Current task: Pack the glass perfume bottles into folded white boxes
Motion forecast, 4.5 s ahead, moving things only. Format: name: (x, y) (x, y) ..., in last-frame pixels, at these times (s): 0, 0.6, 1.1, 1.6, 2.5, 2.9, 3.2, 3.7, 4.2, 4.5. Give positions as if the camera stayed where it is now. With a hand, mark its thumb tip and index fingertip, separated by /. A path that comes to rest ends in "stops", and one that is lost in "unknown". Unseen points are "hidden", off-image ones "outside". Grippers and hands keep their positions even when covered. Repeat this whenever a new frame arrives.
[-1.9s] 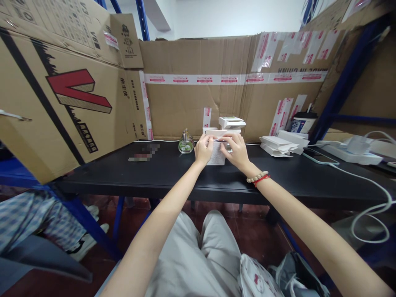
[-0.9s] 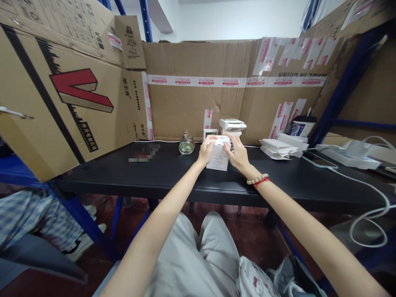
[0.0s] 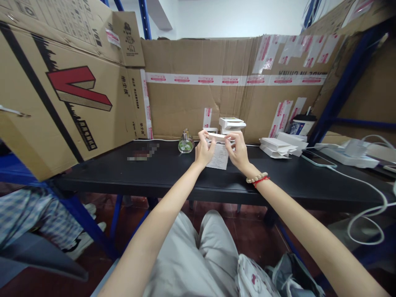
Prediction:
white perfume box with dark green picture: (218, 153) (218, 154) (218, 154) (217, 154) (218, 155) (213, 155) (214, 149) (209, 143) stops
left hand: (214, 138)/(210, 133) (212, 138)/(213, 138) (212, 138)/(213, 135) (213, 137)/(216, 137) (209, 138)/(209, 141) (204, 137)/(210, 143) (216, 143)/(214, 137) (210, 152)/(198, 134) (203, 148)/(198, 141) (204, 150)/(202, 150)
right hand: (226, 141)/(224, 138) (225, 141)/(224, 137) (225, 142)/(220, 140) (226, 142)/(219, 141) (217, 157)/(217, 144) (211, 163)/(214, 138) (213, 161)/(218, 135) (214, 161)/(212, 157) stops

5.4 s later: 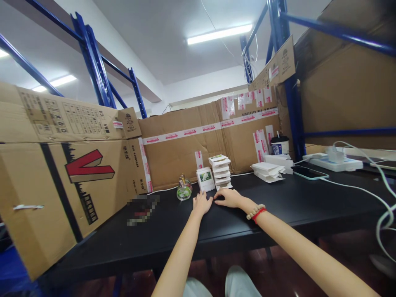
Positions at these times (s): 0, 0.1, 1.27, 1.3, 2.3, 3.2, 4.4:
white perfume box with light green picture: (220, 159) (220, 159) (220, 159) (220, 159) (216, 164) (220, 191) (228, 189)
left hand: (211, 197)/(206, 191) (211, 197)/(206, 192) (212, 194)/(215, 197) (212, 194)/(215, 198) (213, 196)/(212, 192) (203, 184)/(205, 182) (214, 188)/(214, 178)
right hand: (216, 202)/(214, 199) (216, 202)/(214, 199) (228, 180)/(223, 168) (228, 180)/(223, 168) (222, 181)/(215, 177) (221, 182)/(218, 181) (237, 172)/(234, 180)

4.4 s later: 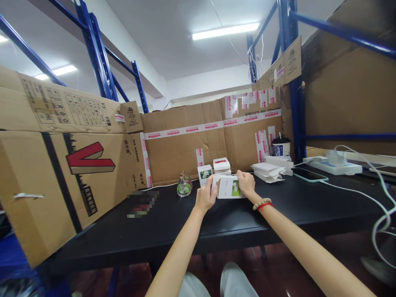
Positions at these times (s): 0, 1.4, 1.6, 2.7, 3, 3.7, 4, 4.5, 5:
white perfume box with light green picture: (228, 187) (227, 204) (227, 206) (216, 204) stops
left hand: (215, 185)/(215, 175) (214, 188)/(215, 186) stops
right hand: (238, 171)/(234, 178) (221, 184)/(221, 190) (225, 184)/(223, 191) (223, 185)/(217, 187) (222, 186)/(218, 187) (222, 187)/(220, 189) (221, 188)/(219, 189) (220, 188)/(219, 191) (222, 185)/(219, 191)

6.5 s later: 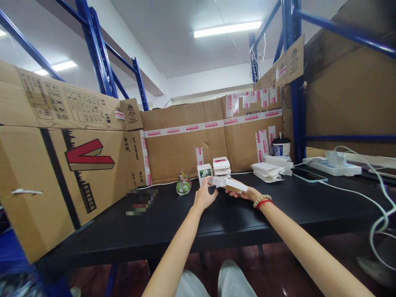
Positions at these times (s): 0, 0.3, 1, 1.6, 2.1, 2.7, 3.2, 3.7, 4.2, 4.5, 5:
white perfume box with light green picture: (229, 183) (227, 183) (215, 187) (207, 186) (210, 186) (209, 188) (211, 189) (209, 186) stops
left hand: (215, 189)/(212, 178) (218, 188)/(215, 179) (207, 179)/(206, 178) (194, 177)/(199, 179) (199, 177)/(206, 182) (196, 178)/(199, 180) (199, 177)/(204, 181) (201, 175)/(201, 179) (209, 181)/(202, 179) (203, 178)/(200, 176) (205, 179)/(204, 183)

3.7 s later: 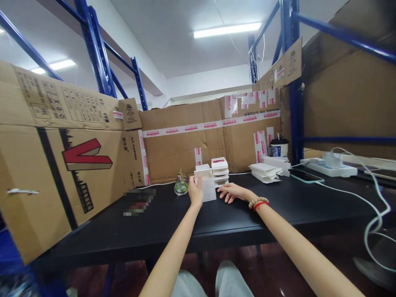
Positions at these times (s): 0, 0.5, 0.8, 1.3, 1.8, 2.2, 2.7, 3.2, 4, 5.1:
white perfume box with light green picture: (207, 186) (208, 185) (208, 185) (207, 183) (206, 185) (203, 180) stops
left hand: (199, 175)/(199, 179) (208, 181)/(201, 179) (201, 178)/(199, 177) (203, 179)/(202, 184) (197, 178)/(199, 181) (194, 177)/(195, 179) (196, 179)/(195, 176) (203, 183)/(204, 181) (210, 188)/(211, 190) (210, 188)/(211, 190)
right hand: (217, 189)/(217, 193) (218, 190)/(218, 193) (218, 189)/(218, 193) (218, 190)/(218, 192) (218, 189)/(218, 192) (222, 187)/(221, 189) (243, 175)/(244, 171) (253, 175)/(254, 170) (248, 175)/(253, 174) (252, 173)/(255, 168)

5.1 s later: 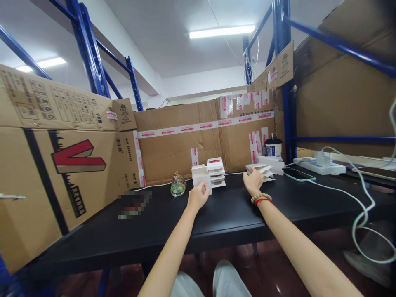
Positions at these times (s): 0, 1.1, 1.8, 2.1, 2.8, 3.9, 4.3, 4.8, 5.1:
white folded cardboard insert: (259, 168) (238, 162) (234, 183) (231, 192) stops
right hand: (247, 172)/(250, 168) (237, 167)/(234, 158) (231, 171)/(232, 165) (237, 169)/(235, 168) (248, 175)/(252, 169) (248, 175)/(250, 169) (246, 175)/(252, 168) (246, 178)/(250, 173) (246, 179)/(250, 177)

